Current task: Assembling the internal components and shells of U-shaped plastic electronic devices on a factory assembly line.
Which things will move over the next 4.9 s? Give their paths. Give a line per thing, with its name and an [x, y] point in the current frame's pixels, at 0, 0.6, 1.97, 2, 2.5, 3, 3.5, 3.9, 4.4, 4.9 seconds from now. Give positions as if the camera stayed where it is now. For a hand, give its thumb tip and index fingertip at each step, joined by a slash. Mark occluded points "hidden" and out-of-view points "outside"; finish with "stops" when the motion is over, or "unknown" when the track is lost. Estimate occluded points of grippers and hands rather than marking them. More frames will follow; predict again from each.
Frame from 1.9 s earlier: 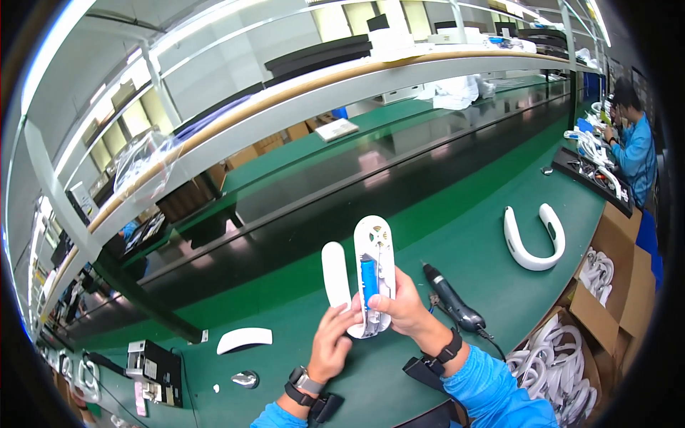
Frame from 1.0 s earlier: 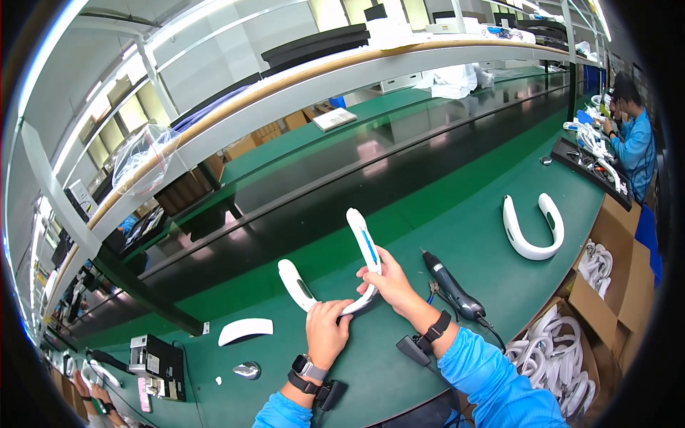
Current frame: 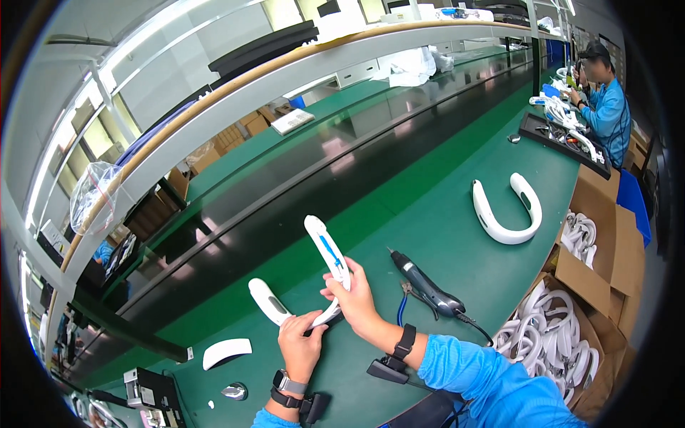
white U-shaped device with exposed blue battery: [338, 276] [335, 263] [615, 214] [618, 212] [609, 245] [580, 254] [603, 223] [596, 220] [603, 193] [590, 237]
left hand: [324, 327]/[319, 314] [308, 335]/[312, 329] [557, 252]/[561, 251] [558, 250]/[563, 249] [585, 218]/[589, 196] [540, 193]/[535, 174] stops
right hand: [328, 282]/[344, 258] [327, 288]/[334, 274] [617, 223]/[615, 218] [620, 222]/[618, 217] [611, 265]/[621, 258] [580, 275]/[583, 269] [593, 229]/[589, 228] [586, 229]/[582, 228] [595, 199]/[592, 197] [584, 251]/[579, 248]

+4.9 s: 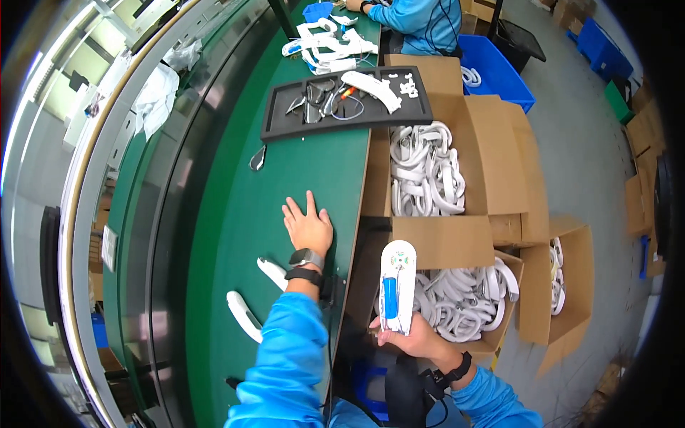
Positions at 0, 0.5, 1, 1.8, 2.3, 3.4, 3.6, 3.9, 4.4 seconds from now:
white U-shaped device with exposed blue battery: [397, 293] outside outside outside outside outside stops
black electric screwdriver: [234, 383] [234, 383] [234, 383] [248, 391] outside outside outside outside outside
left hand: [317, 211]/[303, 193] [288, 407]/[296, 390] outside outside outside/[265, 426] outside outside stops
right hand: [381, 335]/[375, 326] outside outside [260, 384]/[257, 376] outside outside/[228, 424] outside outside outside

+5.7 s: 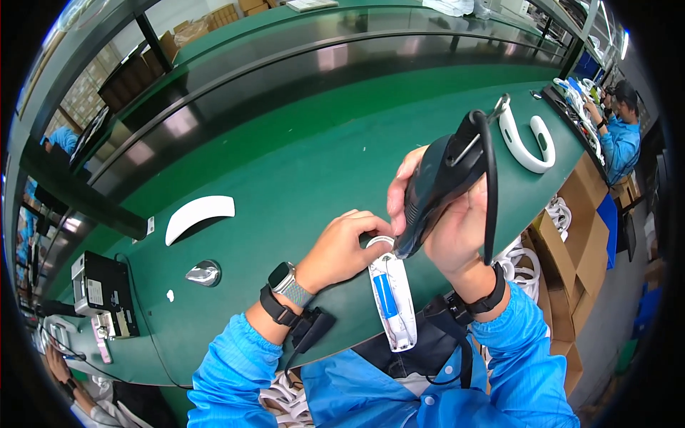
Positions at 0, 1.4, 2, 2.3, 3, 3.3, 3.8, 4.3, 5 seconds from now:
white U-shaped device with exposed blue battery: [393, 297] [394, 298] [373, 312] [377, 327] [427, 326] [539, 266] [305, 237] [330, 252] [330, 252]
black electric screwdriver: [439, 184] [461, 195] [542, 168] [501, 173] [520, 210] stops
left hand: [388, 247]/[390, 235] [385, 248]/[386, 237] [365, 240]/[370, 237] [375, 262]/[379, 246] [368, 241]/[373, 239] [337, 269]/[342, 257] [336, 309]/[343, 277] [328, 311]/[337, 278] [335, 320]/[329, 282]
right hand: [503, 176]/[396, 173] [500, 183]/[409, 171] [561, 139]/[542, 139] [514, 152]/[500, 166] [435, 392]/[425, 372] [537, 340]/[542, 298] [330, 238]/[323, 222] [452, 258]/[451, 253] [404, 277]/[395, 275]

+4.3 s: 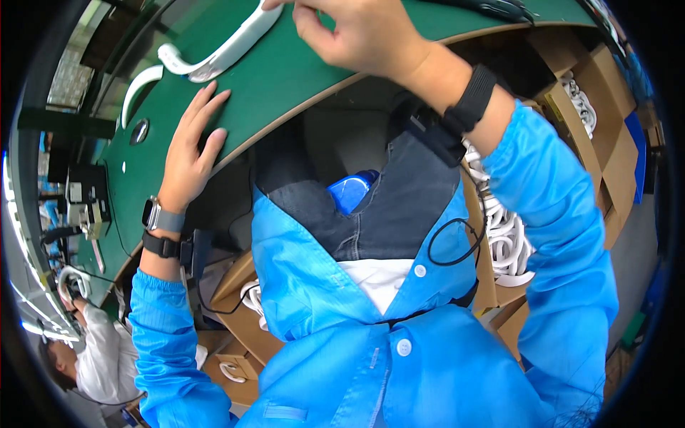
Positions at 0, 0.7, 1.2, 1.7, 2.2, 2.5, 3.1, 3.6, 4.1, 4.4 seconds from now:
left hand: [221, 132]/[226, 93] [220, 137]/[221, 100] [252, 175]/[244, 117] [246, 182]/[237, 124] unknown
right hand: [305, 13]/[285, 1] [358, 116]/[350, 117] [254, 73]/[251, 75] [302, 39]/[300, 42] [262, 76]/[259, 81] [233, 80]/[233, 85] [223, 80]/[223, 84] [228, 71]/[228, 75] [328, 96]/[324, 94] [507, 60]/[514, 43]

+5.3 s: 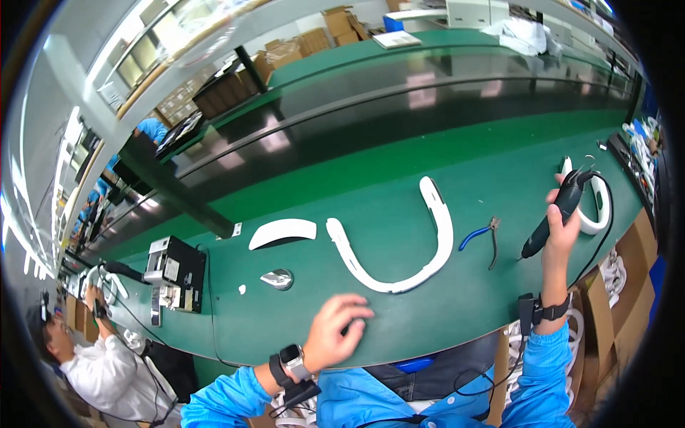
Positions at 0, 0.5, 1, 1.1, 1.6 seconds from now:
white U-shaped device with exposed blue battery: [400, 286] [404, 282] [401, 322] [412, 364] [430, 412]
black electric screwdriver: [554, 214] [559, 230] [600, 267] [603, 273] [577, 292]
left hand: [360, 323]/[369, 308] [345, 228]/[335, 208] [379, 249]/[381, 233] [418, 287]/[421, 274] [442, 352]/[450, 341]
right hand: [555, 205]/[573, 184] [551, 218]/[557, 194] [620, 233]/[612, 194] [630, 238]/[616, 197] [620, 248]/[587, 199]

